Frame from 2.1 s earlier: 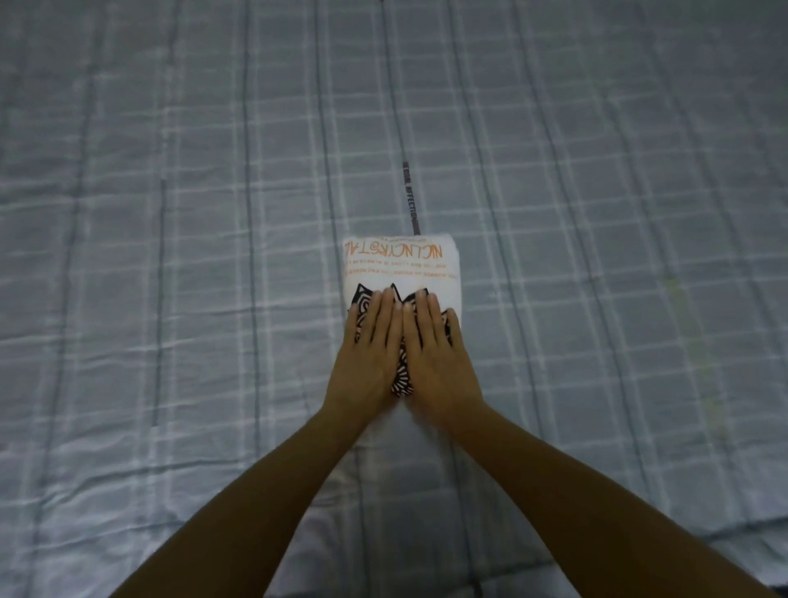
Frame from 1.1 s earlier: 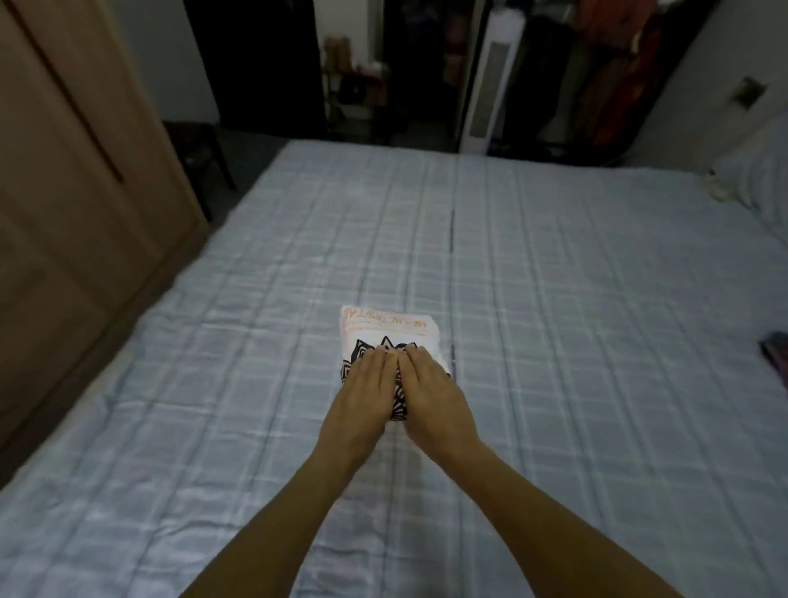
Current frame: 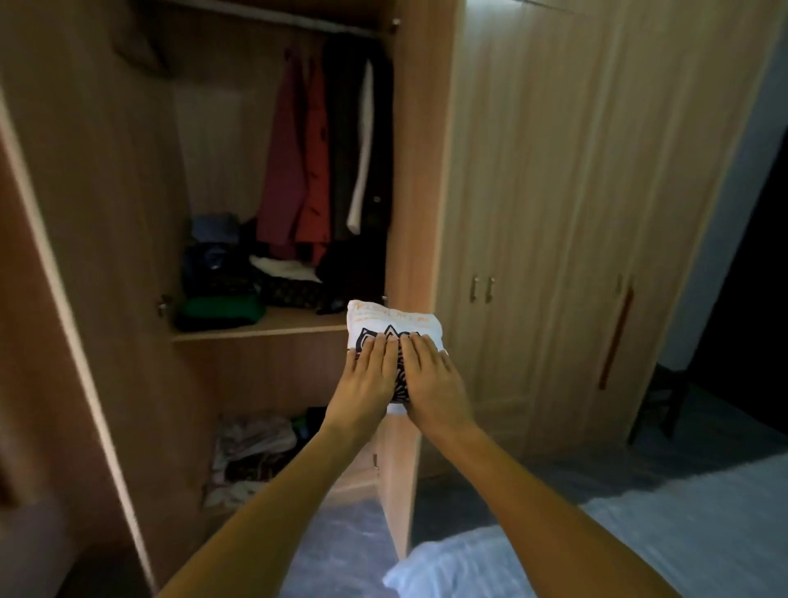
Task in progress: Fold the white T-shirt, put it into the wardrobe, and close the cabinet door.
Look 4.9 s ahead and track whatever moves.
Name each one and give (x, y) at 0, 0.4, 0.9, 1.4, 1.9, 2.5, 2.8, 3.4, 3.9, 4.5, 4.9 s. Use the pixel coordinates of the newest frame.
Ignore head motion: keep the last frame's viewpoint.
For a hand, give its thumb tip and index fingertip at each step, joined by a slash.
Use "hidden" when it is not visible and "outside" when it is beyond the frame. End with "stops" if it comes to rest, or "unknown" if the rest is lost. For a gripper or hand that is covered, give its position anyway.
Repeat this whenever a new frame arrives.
folded white printed T-shirt: (395, 353) (259, 319) (253, 288) (240, 281) (220, 270) (221, 289) stops
left hand: (376, 404)/(386, 349) (252, 364)/(252, 313) (253, 328)/(249, 284) (245, 312)/(239, 278) (221, 283)/(218, 269) (230, 314)/(219, 290) (233, 308)/(222, 286) (218, 276)/(212, 281) (210, 272)/(204, 274) (187, 283)/(178, 278) (74, 257)/(48, 263)
right hand: (400, 402)/(406, 344) (265, 366)/(268, 308) (266, 315)/(260, 280) (250, 302)/(244, 275) (232, 286)/(225, 262) (227, 302)/(224, 286) (232, 302)/(229, 288) (221, 272)/(223, 274) (221, 270)/(224, 270) (195, 278)/(194, 272) (102, 267)/(104, 259)

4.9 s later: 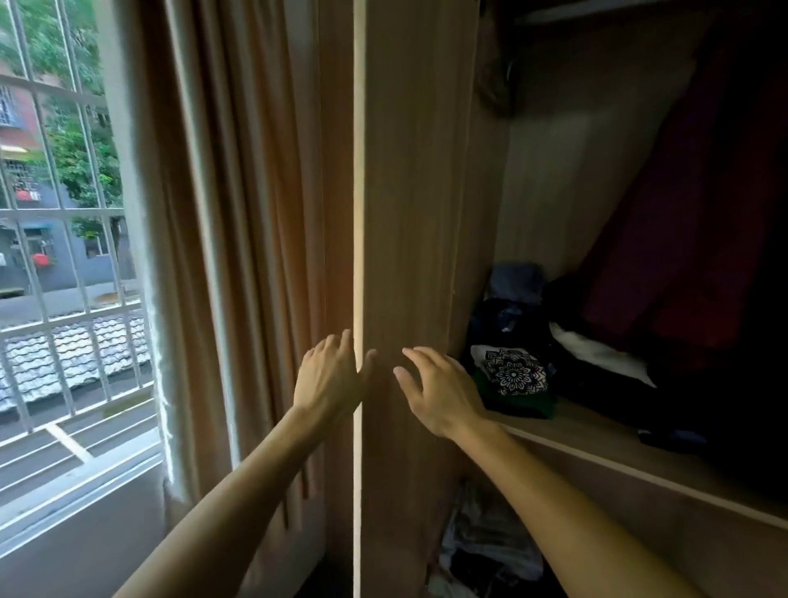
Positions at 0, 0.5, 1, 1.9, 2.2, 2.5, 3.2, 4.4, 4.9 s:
light wooden wardrobe door: (409, 290) (412, 271) (452, 283) (529, 273) (523, 275) (515, 273) (527, 260) stops
left hand: (374, 345)/(352, 342) (387, 327)/(373, 321) (479, 366)/(453, 338) (645, 358)/(614, 312) (625, 357)/(620, 305) (629, 350)/(620, 300) (688, 381)/(671, 364) outside (775, 416)/(741, 395)
right hand: (398, 364)/(403, 345) (398, 360)/(411, 344) (467, 385)/(478, 370) (643, 377)/(644, 360) (640, 355)/(645, 344) (637, 340)/(644, 331) (716, 397)/(722, 382) outside (778, 458)/outside

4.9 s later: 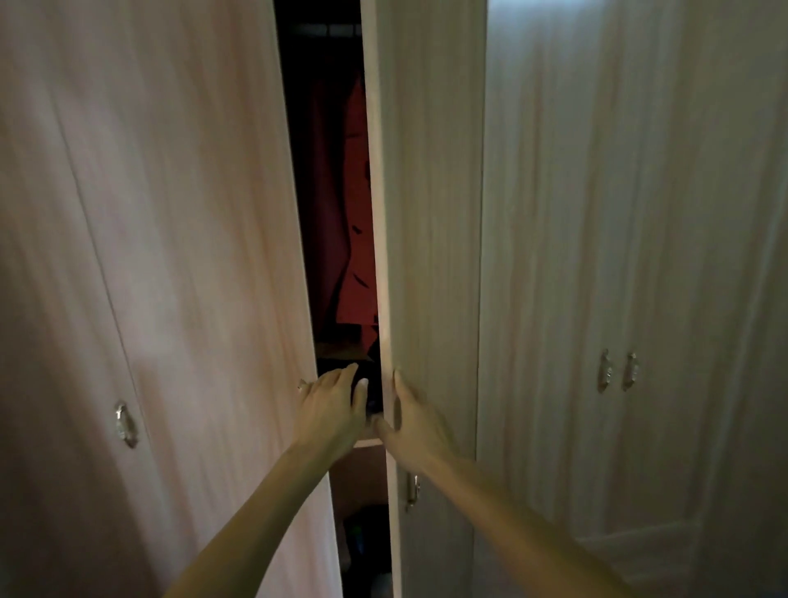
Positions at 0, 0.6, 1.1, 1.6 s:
light wooden wardrobe door: (428, 277) (396, 272) (392, 277) (380, 274)
left hand: (363, 377)/(355, 365) (280, 357)/(286, 344) (285, 333)/(290, 330) (284, 342)/(286, 329)
right hand: (372, 409)/(398, 361) (297, 371)/(321, 329) (292, 346)/(316, 316) (297, 342)/(318, 316)

